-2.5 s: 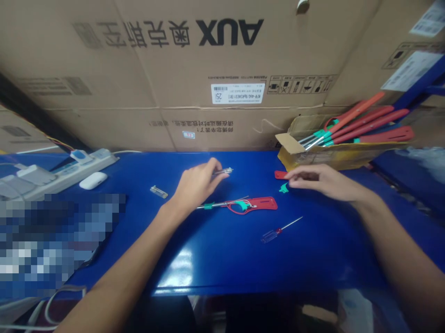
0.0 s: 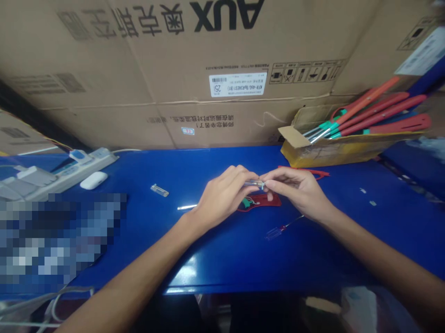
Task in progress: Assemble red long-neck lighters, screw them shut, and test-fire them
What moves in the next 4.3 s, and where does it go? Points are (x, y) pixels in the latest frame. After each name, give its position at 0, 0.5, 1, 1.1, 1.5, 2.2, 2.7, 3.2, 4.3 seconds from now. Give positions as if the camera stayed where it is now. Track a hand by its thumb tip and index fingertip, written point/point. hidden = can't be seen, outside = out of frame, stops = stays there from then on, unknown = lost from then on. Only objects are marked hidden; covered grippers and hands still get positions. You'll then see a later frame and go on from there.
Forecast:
clear lighter fuel tank: (252, 183) (258, 180) (278, 188) (276, 189) (268, 192) (264, 188) (263, 191) stops
left hand: (258, 188)/(257, 182) (257, 186)/(266, 180) (251, 193)/(251, 194) (248, 193)/(251, 196) (246, 189)/(248, 195) stops
right hand: (267, 184)/(262, 182) (259, 192)/(249, 177) (272, 195)/(270, 191) (271, 197)/(269, 194) (261, 200)/(260, 195) (260, 194)/(260, 190) (259, 198)/(257, 194) stops

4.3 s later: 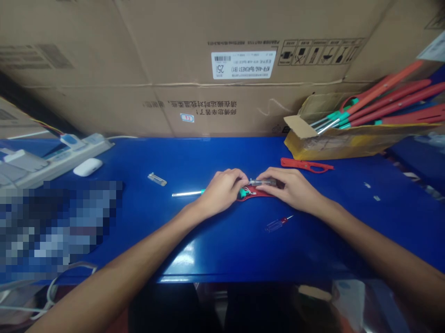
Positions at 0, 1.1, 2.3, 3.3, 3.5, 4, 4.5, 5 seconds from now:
red long-neck lighter body with green trigger: (243, 192) (242, 192) (241, 191) (243, 180) stops
left hand: (246, 180)/(248, 187) (250, 179)/(247, 187) (247, 200)/(242, 190) (230, 182)/(228, 178) (231, 179)/(231, 179) stops

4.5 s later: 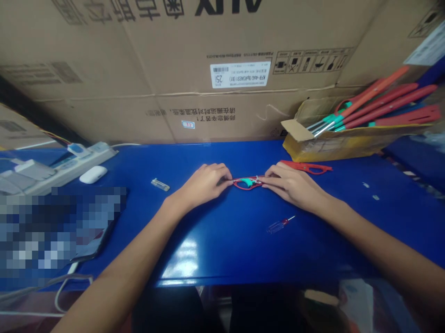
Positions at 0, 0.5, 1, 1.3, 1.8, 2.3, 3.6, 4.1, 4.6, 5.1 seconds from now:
red lighter handle cover half: (306, 166) (306, 166) (306, 166) (306, 166) (297, 165) (301, 155) (259, 180) (257, 180) (255, 175) (256, 178)
left hand: (233, 181)/(231, 182) (232, 182)/(230, 182) (256, 189)/(255, 181) (254, 187)/(252, 183) (258, 186)/(254, 166) (252, 177)/(253, 156) (232, 180)/(233, 178) (230, 179)/(234, 181) (234, 178)/(237, 175) (239, 178)/(245, 176)
right hand: (264, 185)/(258, 182) (264, 184)/(259, 181) (262, 184)/(257, 182) (259, 184)/(256, 182) (293, 167)/(286, 159) (295, 165)/(311, 136) (267, 185)/(260, 174) (267, 185)/(265, 179) (264, 179)/(258, 172) (260, 179)/(258, 179)

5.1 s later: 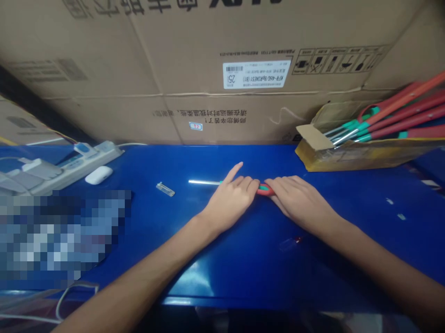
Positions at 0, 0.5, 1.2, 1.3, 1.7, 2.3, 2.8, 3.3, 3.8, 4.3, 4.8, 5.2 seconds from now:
red long-neck lighter body with green trigger: (263, 190) (269, 181) (271, 189) (270, 191) (270, 188) (245, 176) (247, 181) (246, 180) (245, 181) (246, 181) (247, 181) (241, 184)
red lighter handle cover half: (268, 190) (282, 183) (281, 191) (280, 192) (281, 190) (268, 180) (269, 186) (269, 182) (266, 183) (266, 183) (266, 184) (258, 185)
left hand: (249, 187)/(255, 184) (241, 179)/(242, 176) (254, 193)/(252, 185) (254, 193)/(252, 186) (259, 192)/(260, 182) (241, 172)/(240, 173) (245, 177)/(241, 178) (243, 175)/(241, 177) (243, 175)/(241, 177) (243, 176)/(243, 177) (245, 177)/(244, 177) (240, 178)/(243, 176)
right hand: (272, 190)/(269, 189) (286, 184)/(285, 184) (279, 188)/(279, 186) (279, 190)/(279, 188) (275, 189)/(277, 190) (414, 231)/(409, 215) (399, 219)/(398, 215) (403, 211)/(397, 210) (399, 212)/(394, 214) (404, 204)/(398, 203) (382, 191)/(382, 189) (290, 175)/(289, 166)

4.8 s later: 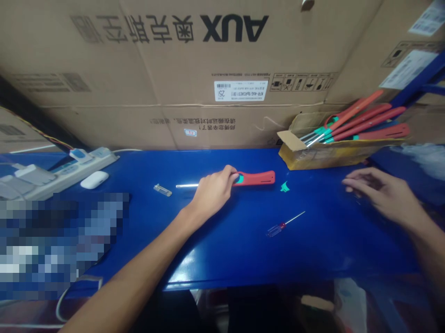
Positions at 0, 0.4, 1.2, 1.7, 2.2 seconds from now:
red long-neck lighter body with green trigger: (238, 179) (233, 182) (231, 188) stops
red lighter handle cover half: (253, 179) (247, 181) (243, 189) stops
tiny screw: hidden (268, 177) (260, 182) stops
left hand: (235, 175)/(235, 176) (231, 177)/(234, 176) (239, 195)/(236, 183) stops
right hand: (341, 180)/(345, 180) (271, 170)/(271, 164) (263, 182)/(261, 185) stops

